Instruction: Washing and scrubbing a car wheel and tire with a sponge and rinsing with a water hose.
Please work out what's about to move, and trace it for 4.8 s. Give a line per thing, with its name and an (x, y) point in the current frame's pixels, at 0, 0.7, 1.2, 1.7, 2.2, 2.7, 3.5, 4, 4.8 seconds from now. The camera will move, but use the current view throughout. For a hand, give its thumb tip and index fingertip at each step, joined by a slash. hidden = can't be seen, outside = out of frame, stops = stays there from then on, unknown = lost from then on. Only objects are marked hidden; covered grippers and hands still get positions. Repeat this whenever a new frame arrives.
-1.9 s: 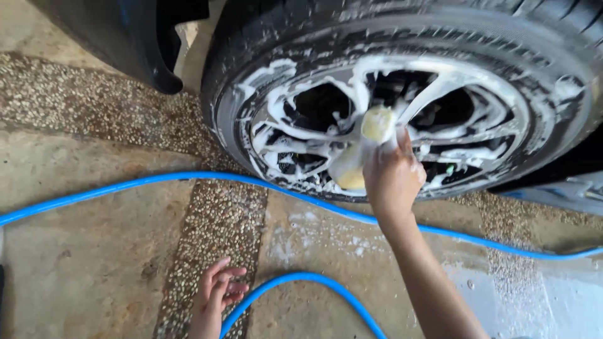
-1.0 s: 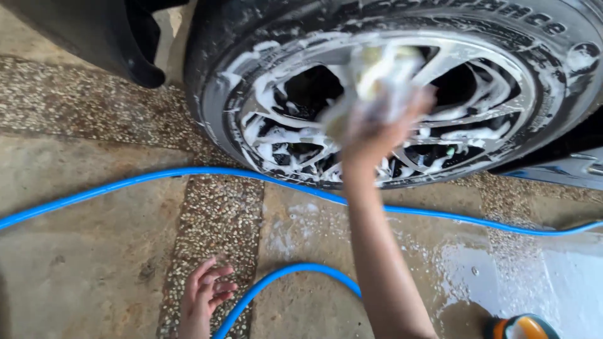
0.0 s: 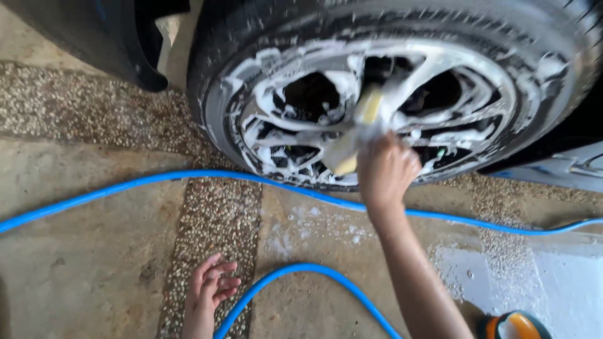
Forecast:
yellow soapy sponge: (359, 134) (431, 138) (377, 131) (429, 133) (420, 161) (372, 161) (435, 175) (421, 165) (445, 155)
left hand: (212, 272)/(216, 256) (231, 279)/(234, 262) (234, 277)/(238, 260) (237, 279)/(242, 261) (229, 283)/(232, 267) (243, 281)/(245, 265) (234, 287)/(238, 270) (242, 287)/(246, 273) (259, 289)/(260, 274)
right hand: (367, 133)/(377, 135) (416, 148)/(419, 137) (385, 127)/(400, 114) (460, 130)/(453, 121) (406, 168)/(415, 152) (360, 170)/(379, 149) (425, 175)/(442, 161) (442, 155)/(452, 159) (438, 143)/(463, 136)

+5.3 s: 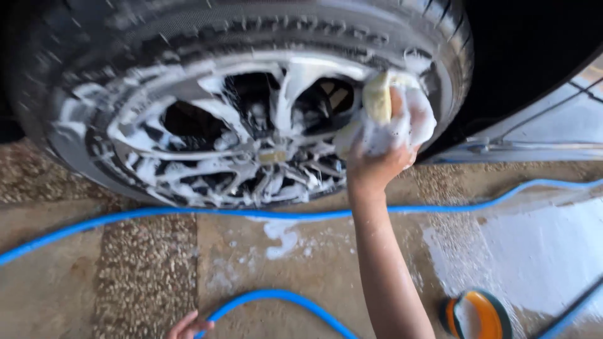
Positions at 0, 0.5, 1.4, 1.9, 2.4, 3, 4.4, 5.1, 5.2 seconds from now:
yellow soapy sponge: (375, 113) (374, 171) (325, 169) (337, 150) (317, 160) (319, 166) (309, 177) (278, 162) (268, 169)
left hand: (194, 315)/(207, 305) (202, 314)/(209, 293) (206, 309)/(210, 291) (208, 311)/(212, 293) (198, 310)/(203, 291) (198, 312)/(204, 295) (198, 312)/(205, 294) (175, 327)/(185, 306) (174, 326)/(184, 305)
right hand: (373, 123)/(405, 100) (368, 167)/(385, 155) (320, 160)/(334, 150) (331, 154)/(333, 137) (330, 147)/(335, 146) (322, 161)/(336, 150) (316, 174)/(327, 164) (279, 170)/(288, 150) (266, 177)/(271, 157)

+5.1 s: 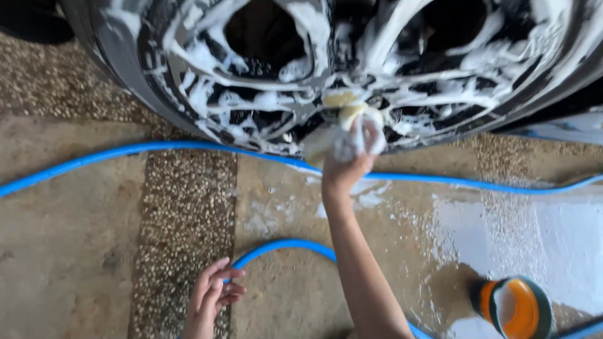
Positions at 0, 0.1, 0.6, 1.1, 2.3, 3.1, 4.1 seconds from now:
yellow soapy sponge: (341, 136) (330, 142) (283, 157) (283, 152) (338, 141) (257, 147) (224, 76)
left hand: (217, 279)/(224, 261) (216, 278)/(224, 260) (208, 280)/(216, 261) (200, 289)/(210, 270) (204, 308)/(211, 286) (193, 305)/(202, 284) (196, 309)/(200, 290)
right hand: (339, 145)/(356, 124) (325, 150)/(337, 130) (278, 158)/(285, 138) (281, 161)/(288, 142) (327, 142)/(333, 132) (248, 164)/(265, 135) (230, 129)/(224, 119)

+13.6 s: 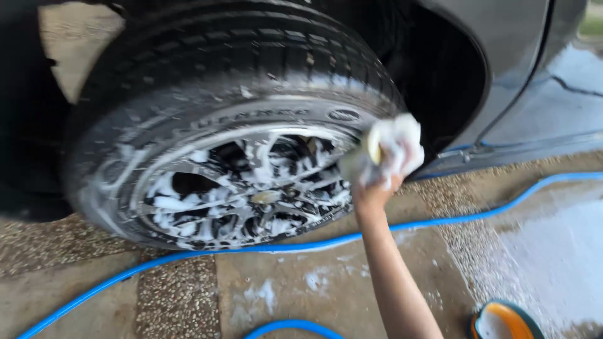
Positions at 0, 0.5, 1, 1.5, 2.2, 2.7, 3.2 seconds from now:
yellow soapy sponge: (377, 153) (308, 95) (206, 264) (320, 280) (471, 323) (456, 329) (383, 276)
right hand: (360, 162)/(373, 147) (287, 103)/(309, 77) (218, 277)/(235, 225) (327, 313)/(336, 259) (457, 306)/(464, 299) outside/(448, 330) (364, 308)/(347, 288)

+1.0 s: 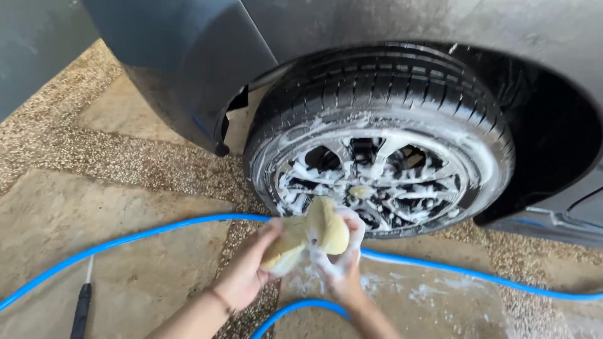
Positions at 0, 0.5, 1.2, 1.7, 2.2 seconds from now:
yellow soapy sponge: (308, 235) (384, 288) outside outside (429, 323)
left hand: (271, 225)/(290, 229) (379, 261)/(383, 257) (371, 323)/(375, 325) (343, 316)/(347, 315) (241, 268)/(251, 266)
right hand: (319, 246)/(346, 213) (380, 322)/(402, 277) outside outside outside/(390, 321)

